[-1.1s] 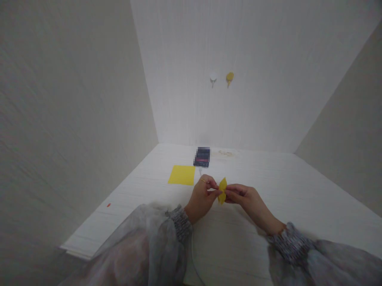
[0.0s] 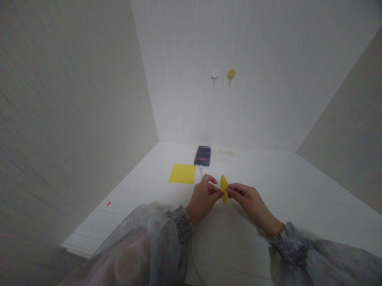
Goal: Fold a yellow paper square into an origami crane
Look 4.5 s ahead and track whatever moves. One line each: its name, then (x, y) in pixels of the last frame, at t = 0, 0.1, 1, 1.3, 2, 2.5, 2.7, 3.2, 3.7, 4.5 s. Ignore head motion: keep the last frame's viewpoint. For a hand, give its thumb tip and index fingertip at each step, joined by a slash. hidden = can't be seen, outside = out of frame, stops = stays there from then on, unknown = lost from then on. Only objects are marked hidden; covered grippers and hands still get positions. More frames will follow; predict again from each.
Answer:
folded yellow origami paper: (224, 188) (225, 188) (225, 194) (225, 194) (228, 190) (226, 191) (225, 187) (227, 195) (226, 197) (227, 189)
left hand: (223, 193)/(217, 185) (224, 193)/(217, 186) (226, 195)/(223, 192) (226, 195)/(223, 193) (227, 193)/(224, 189) (228, 194)/(224, 191) (227, 191)/(222, 192) (224, 187)/(225, 190) (226, 192)/(221, 184) (228, 194)/(221, 189)
right hand: (227, 190)/(223, 190) (228, 189)/(224, 190) (229, 194)/(224, 194) (228, 194)/(223, 194) (234, 192)/(227, 190) (233, 197)/(226, 195) (231, 198)/(226, 195) (234, 196)/(228, 194) (234, 202)/(226, 201) (231, 198)/(227, 197)

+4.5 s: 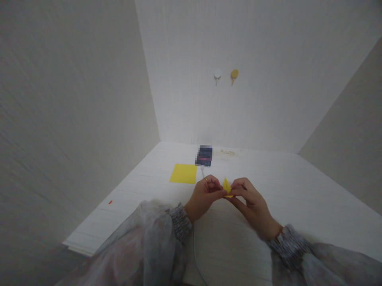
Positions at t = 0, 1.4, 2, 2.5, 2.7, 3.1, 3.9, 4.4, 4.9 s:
folded yellow origami paper: (227, 188) (224, 188) (222, 193) (221, 193) (222, 192) (223, 196) (220, 189) (221, 198) (221, 191)
left hand: (228, 193)/(221, 188) (225, 189)/(226, 195) (223, 188)/(222, 190) (221, 185)/(222, 191) (222, 184)/(223, 190) (225, 188)/(224, 192) (227, 192)/(216, 183) (224, 186)/(221, 192) (230, 196)/(223, 188)
right hand: (231, 197)/(227, 196) (224, 197)/(228, 196) (221, 199)/(227, 200) (221, 199)/(227, 199) (222, 198)/(227, 192) (224, 201)/(226, 190) (221, 197)/(225, 194) (221, 202)/(221, 209) (224, 200)/(224, 209)

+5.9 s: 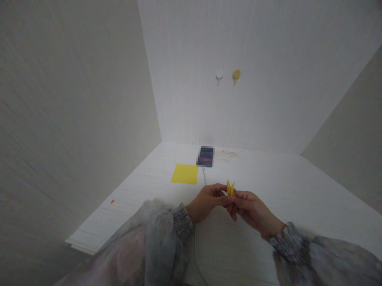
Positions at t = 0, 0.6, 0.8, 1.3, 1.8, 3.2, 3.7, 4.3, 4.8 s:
left hand: (234, 200)/(237, 194) (232, 200)/(229, 190) (231, 200)/(228, 193) (231, 196)/(230, 193) (229, 191)/(226, 191) (229, 192)/(223, 182) (228, 190)/(223, 187) (230, 195)/(226, 187) (229, 194)/(226, 187)
right hand: (232, 197)/(229, 204) (232, 194)/(232, 192) (233, 195)/(233, 194) (233, 194)/(235, 193) (231, 195)/(232, 192) (232, 191)/(234, 184) (233, 190)/(235, 186) (234, 192)/(236, 186) (233, 194)/(231, 189)

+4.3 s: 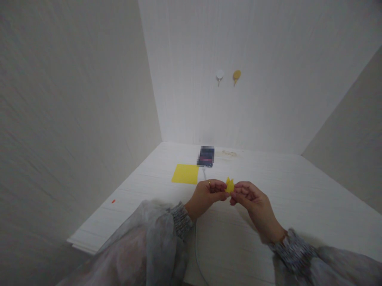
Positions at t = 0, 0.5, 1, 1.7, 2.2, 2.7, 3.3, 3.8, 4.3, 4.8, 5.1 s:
folded yellow origami paper: (230, 186) (230, 187) (229, 190) (231, 196) (229, 192) (229, 192) (229, 194) (228, 193) (225, 193) (226, 197) (230, 196)
left hand: (230, 196)/(226, 188) (229, 195)/(226, 188) (229, 198)/(226, 189) (229, 198)/(227, 195) (230, 195)/(221, 185) (231, 196)/(226, 192) (229, 193)/(229, 198) (229, 193)/(228, 196) (229, 194)/(225, 196) (230, 197)/(227, 200) (231, 197)/(228, 197)
right hand: (234, 193)/(236, 187) (233, 195)/(232, 190) (233, 198)/(231, 192) (235, 200)/(235, 198) (233, 197)/(235, 188) (232, 195)/(232, 201) (233, 192)/(230, 198) (231, 190)/(229, 197) (225, 199)/(224, 198) (229, 200)/(228, 206) (232, 199)/(232, 204)

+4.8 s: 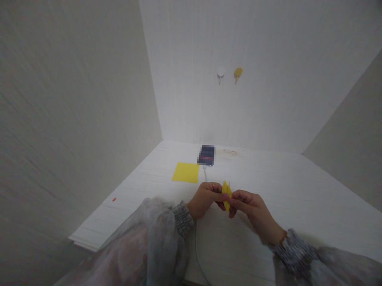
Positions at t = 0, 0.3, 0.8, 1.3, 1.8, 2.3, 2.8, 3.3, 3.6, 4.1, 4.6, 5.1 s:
folded yellow origami paper: (227, 195) (231, 194) (233, 187) (231, 185) (231, 189) (233, 192) (233, 192) (233, 194) (231, 199) (229, 199) (231, 203) (231, 203)
left hand: (231, 195)/(228, 199) (232, 195)/(228, 196) (231, 189)/(226, 186) (235, 191)/(236, 192) (230, 193)/(230, 195) (233, 195)/(235, 193) (233, 194)/(232, 194) (234, 195)/(231, 198) (234, 197)/(230, 198) (232, 199)/(229, 198) (233, 205)/(230, 204) (233, 205)/(229, 205)
right hand: (230, 198)/(229, 204) (233, 198)/(233, 203) (231, 193)/(237, 201) (228, 195)/(230, 197) (236, 190)/(234, 182) (237, 188)/(236, 192) (238, 188)/(235, 192) (236, 189)/(234, 194) (235, 192)/(234, 197) (240, 191)/(235, 188) (238, 198)/(237, 201) (238, 198)/(237, 201)

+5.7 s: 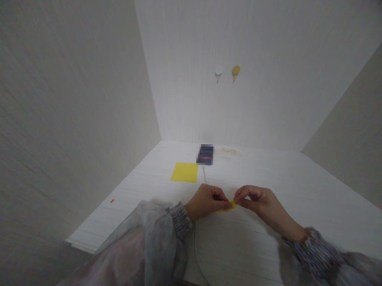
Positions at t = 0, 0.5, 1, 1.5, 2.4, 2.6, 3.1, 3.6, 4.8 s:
folded yellow origami paper: (231, 205) (229, 197) (229, 188) (229, 188) (231, 196) (231, 196) (231, 194) (230, 193) (226, 190)
left hand: (232, 206)/(228, 206) (232, 197)/(230, 197) (230, 192)/(226, 186) (229, 194)/(224, 184) (228, 196)/(228, 194) (231, 198)/(226, 194) (231, 196)/(225, 190) (229, 193)/(220, 186) (231, 193)/(218, 184)
right hand: (236, 199)/(240, 203) (238, 196)/(241, 178) (231, 192)/(230, 189) (232, 193)/(233, 189) (236, 197)/(235, 198) (235, 198)/(235, 200) (234, 196)/(234, 192) (234, 192)/(233, 192) (230, 197)/(234, 186)

